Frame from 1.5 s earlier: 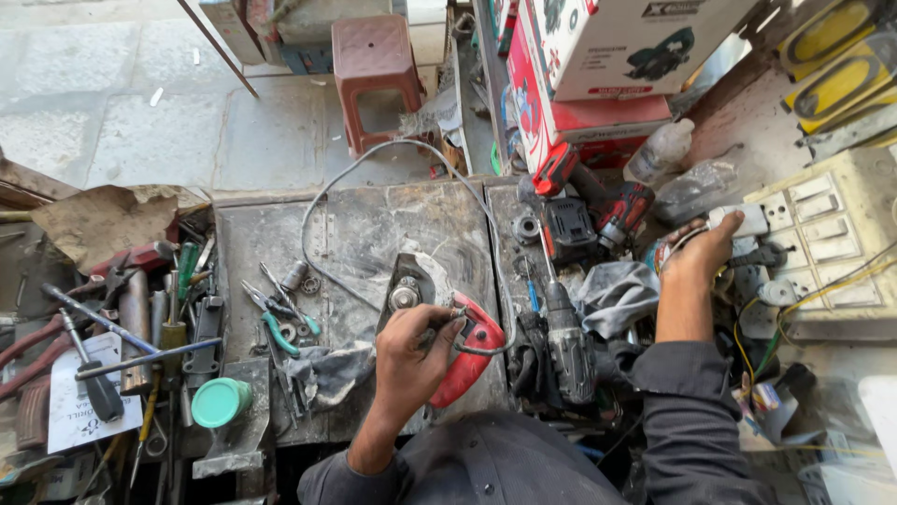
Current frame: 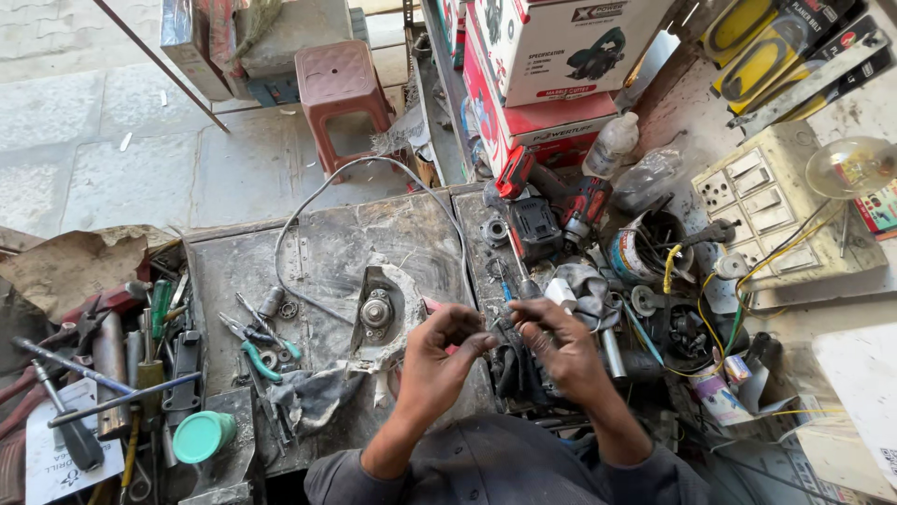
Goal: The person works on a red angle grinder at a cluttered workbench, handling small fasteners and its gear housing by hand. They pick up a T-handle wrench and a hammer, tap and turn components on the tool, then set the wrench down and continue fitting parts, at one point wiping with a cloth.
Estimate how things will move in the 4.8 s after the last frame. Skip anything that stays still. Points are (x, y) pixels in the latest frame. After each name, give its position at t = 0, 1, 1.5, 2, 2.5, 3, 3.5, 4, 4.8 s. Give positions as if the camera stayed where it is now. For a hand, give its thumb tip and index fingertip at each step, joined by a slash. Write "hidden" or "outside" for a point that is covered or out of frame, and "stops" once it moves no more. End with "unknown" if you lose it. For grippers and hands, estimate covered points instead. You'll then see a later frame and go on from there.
red power cutter (grinder): (399, 330) (388, 330) (364, 314) (368, 314) (359, 314) (346, 313) (327, 307) (320, 275) (329, 285)
grey power cord: (385, 159) (401, 170) (406, 174) (408, 175) (405, 174) (405, 173) (383, 155) (393, 155) (401, 158)
left hand: (491, 336)/(483, 327) (436, 374)/(416, 341) (411, 360)/(391, 324) (413, 374)/(393, 324) (407, 372)/(387, 326) (391, 363)/(372, 327) (425, 353)/(379, 320) (359, 305)/(344, 295) (365, 310)/(351, 300)
right hand: (525, 328)/(517, 308) (676, 179)/(663, 181) (689, 194)/(670, 197) (687, 201)/(670, 206) (693, 197)/(673, 204) (695, 202)/(675, 203) (707, 183)/(688, 194) (705, 179)/(683, 187) (705, 179)/(680, 184)

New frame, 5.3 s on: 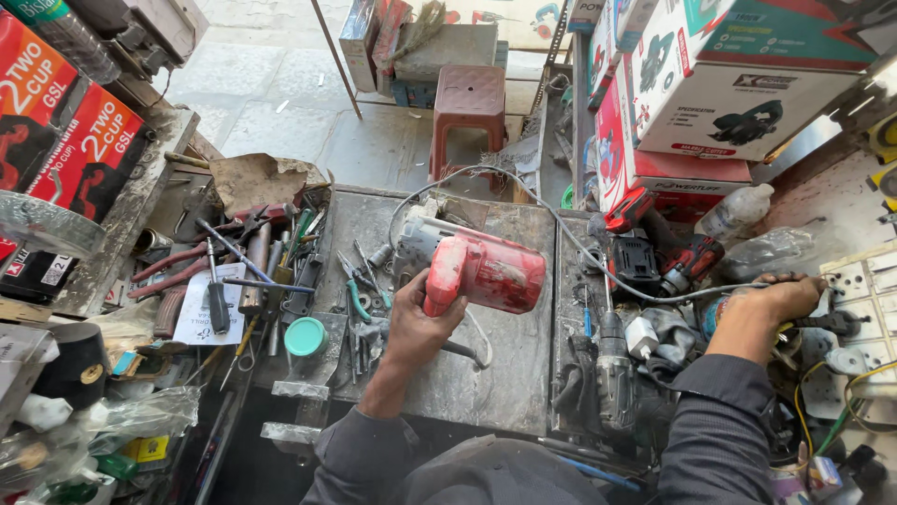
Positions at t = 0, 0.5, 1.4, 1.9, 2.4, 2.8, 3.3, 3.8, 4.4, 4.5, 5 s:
red power cutter (grinder): (469, 264) (460, 277) (489, 312) (493, 319) (499, 326) (499, 331) (503, 332) (496, 330) stops
grey power cord: (526, 184) (518, 175) (509, 172) stops
left hand: (465, 301)/(459, 278) (458, 309)/(451, 292) (494, 368)/(502, 355) (503, 367)/(503, 360) (504, 380)/(508, 370) (506, 382)/(510, 371) (512, 383)/(515, 371) stops
right hand: (852, 278)/(814, 273) (777, 243)/(765, 247) (499, 347)/(524, 303) (508, 344)/(519, 306) (515, 352)/(522, 321) (570, 334)/(575, 312) (524, 309)/(523, 287) (503, 308)/(497, 283) stops

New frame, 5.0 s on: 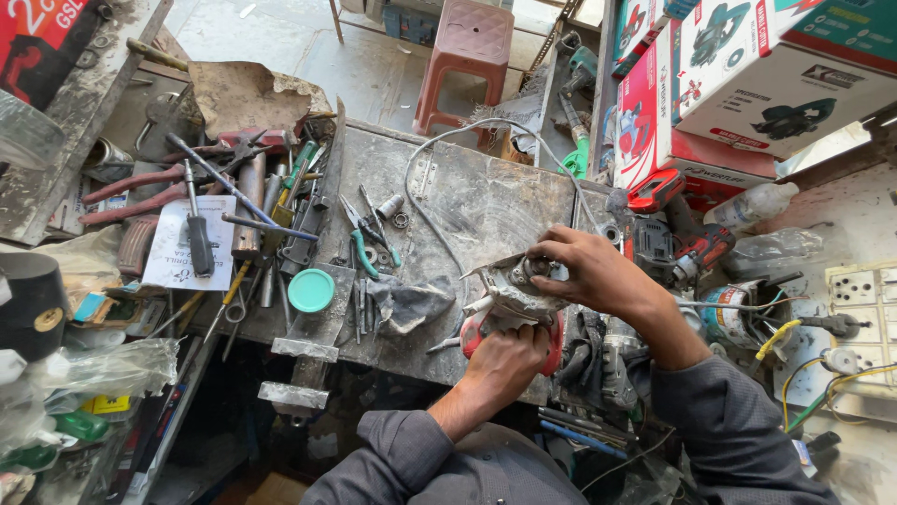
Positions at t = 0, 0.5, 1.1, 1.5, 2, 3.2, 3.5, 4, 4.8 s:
dirty grey cloth: (412, 303) (412, 303) (412, 303) (412, 303) (425, 302) (439, 308) (425, 314) stops
left hand: (526, 349)/(530, 339) (529, 346)/(528, 339) (532, 345)/(533, 331) (525, 388)/(526, 343) (408, 326)/(406, 301) (420, 334)/(430, 303) (396, 317)/(396, 289) (342, 311)/(331, 288) (282, 223)/(239, 221)
right hand: (533, 284)/(530, 254) (543, 271)/(546, 258) (547, 268)/(545, 257) (616, 291)/(617, 276) (569, 371)/(577, 352) (571, 360)/(573, 349) (569, 354)/(580, 350) (592, 359)/(600, 358) (600, 356)/(607, 358)

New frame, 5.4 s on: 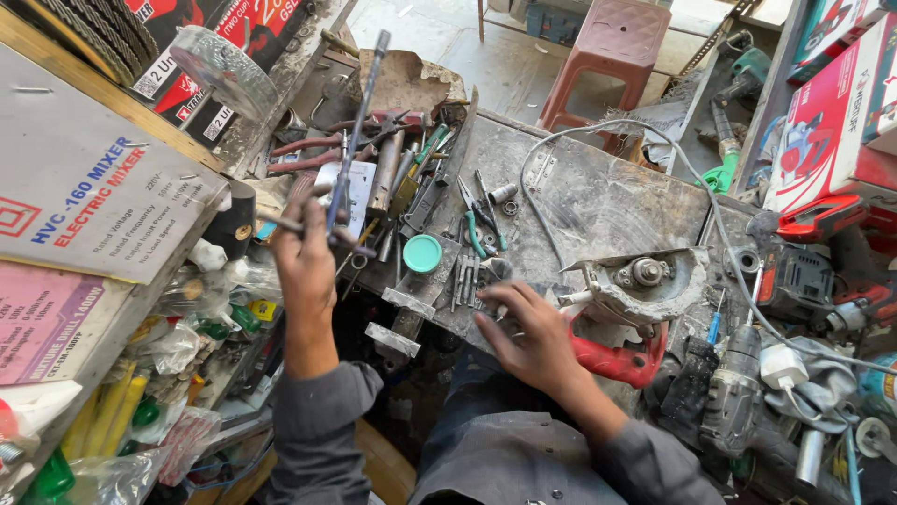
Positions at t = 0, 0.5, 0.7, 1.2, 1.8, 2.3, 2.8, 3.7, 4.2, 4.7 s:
blue T-handle wrench: (350, 147) (347, 296) (373, 283) (392, 280) (393, 278) (390, 290) (392, 293) (414, 283) (403, 283) (413, 280)
red-headed hammer: (390, 151) (390, 151) (390, 151) (390, 151) (390, 151) (398, 148) (405, 144) (469, 240) (449, 272) (480, 283)
small jar with green lid: (422, 252) (473, 237) (506, 261) (522, 257) stops
left hand: (313, 209)/(330, 197) (277, 323)/(295, 325) (306, 294)/(323, 298) (326, 272)/(325, 276) (359, 299)/(359, 295) (369, 305)/(370, 304) (368, 313)/(370, 311) (372, 304)/(370, 310) (371, 298)/(370, 306) (374, 297)/(371, 304)
right hand: (485, 322)/(488, 303) (454, 255)/(490, 216) (496, 277)/(523, 236) (506, 271)/(544, 237) (474, 243)/(489, 218) (374, 189)/(402, 174) (382, 128)/(384, 136) (472, 304)/(491, 256) (464, 321)/(476, 273) (476, 319)/(503, 287)

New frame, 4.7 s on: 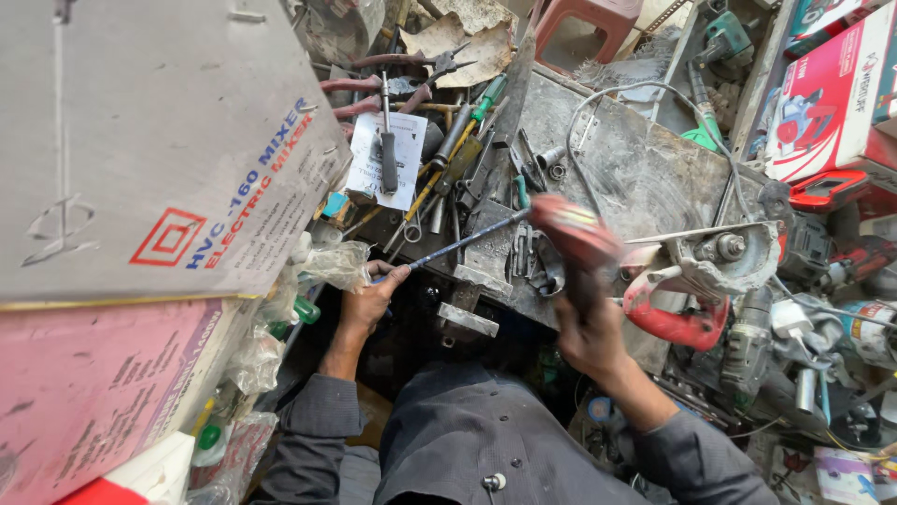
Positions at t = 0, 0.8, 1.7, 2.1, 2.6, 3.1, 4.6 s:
red-headed hammer: (582, 260) (586, 236) (626, 228) (649, 230) (548, 232) (643, 233) (587, 236)
left hand: (405, 266)/(399, 273) (403, 268)/(395, 275) (406, 268)/(401, 275) (410, 270)/(405, 277) (411, 264)/(405, 273) (382, 283)/(395, 298) (386, 295)/(403, 271)
right hand: (569, 295)/(593, 261) (590, 296)/(605, 237) (619, 292)/(642, 226) (635, 298)/(655, 241) (568, 282)/(577, 230) (627, 295)/(642, 244) (590, 298)/(605, 243)

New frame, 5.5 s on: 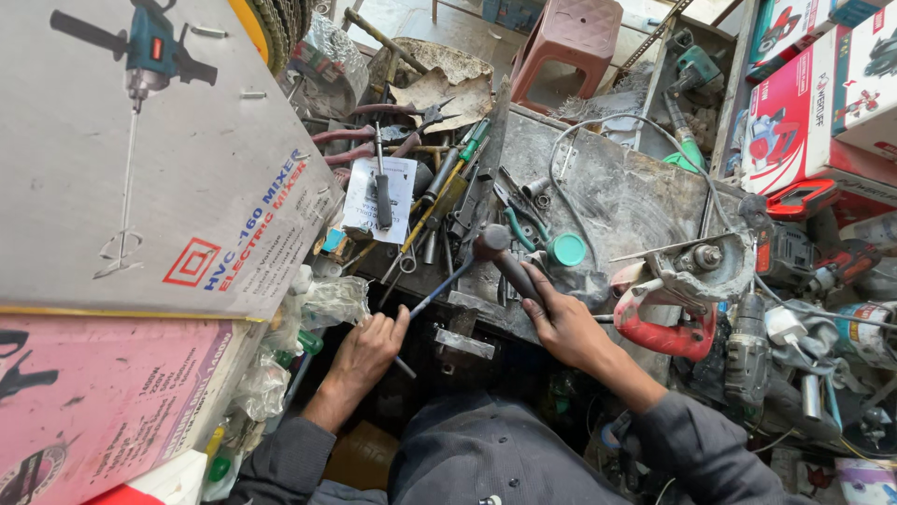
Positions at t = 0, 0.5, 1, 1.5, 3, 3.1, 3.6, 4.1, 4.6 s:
red power cutter (grinder): (687, 290) (687, 290) (687, 290) (687, 290) (710, 303) (703, 303) (760, 320) stops
blue T-handle wrench: (435, 295) (437, 291) (405, 332) (394, 338) (821, 233) (783, 248) (869, 256) outside (885, 192)
red-headed hammer: (507, 262) (514, 197) (424, 115) (445, 135) (455, 139) stops
left hand: (386, 329)/(401, 306) (401, 339)/(398, 321) (387, 390)/(379, 376) (379, 379)/(369, 370) outside outside outside (847, 261)/(863, 239) (843, 213)/(879, 195)
right hand: (527, 298)/(531, 252) (535, 257)/(538, 203) (432, 179)/(441, 121) (437, 194)/(445, 161) (718, 261)/(721, 243) (717, 262)/(717, 245) outside outside outside

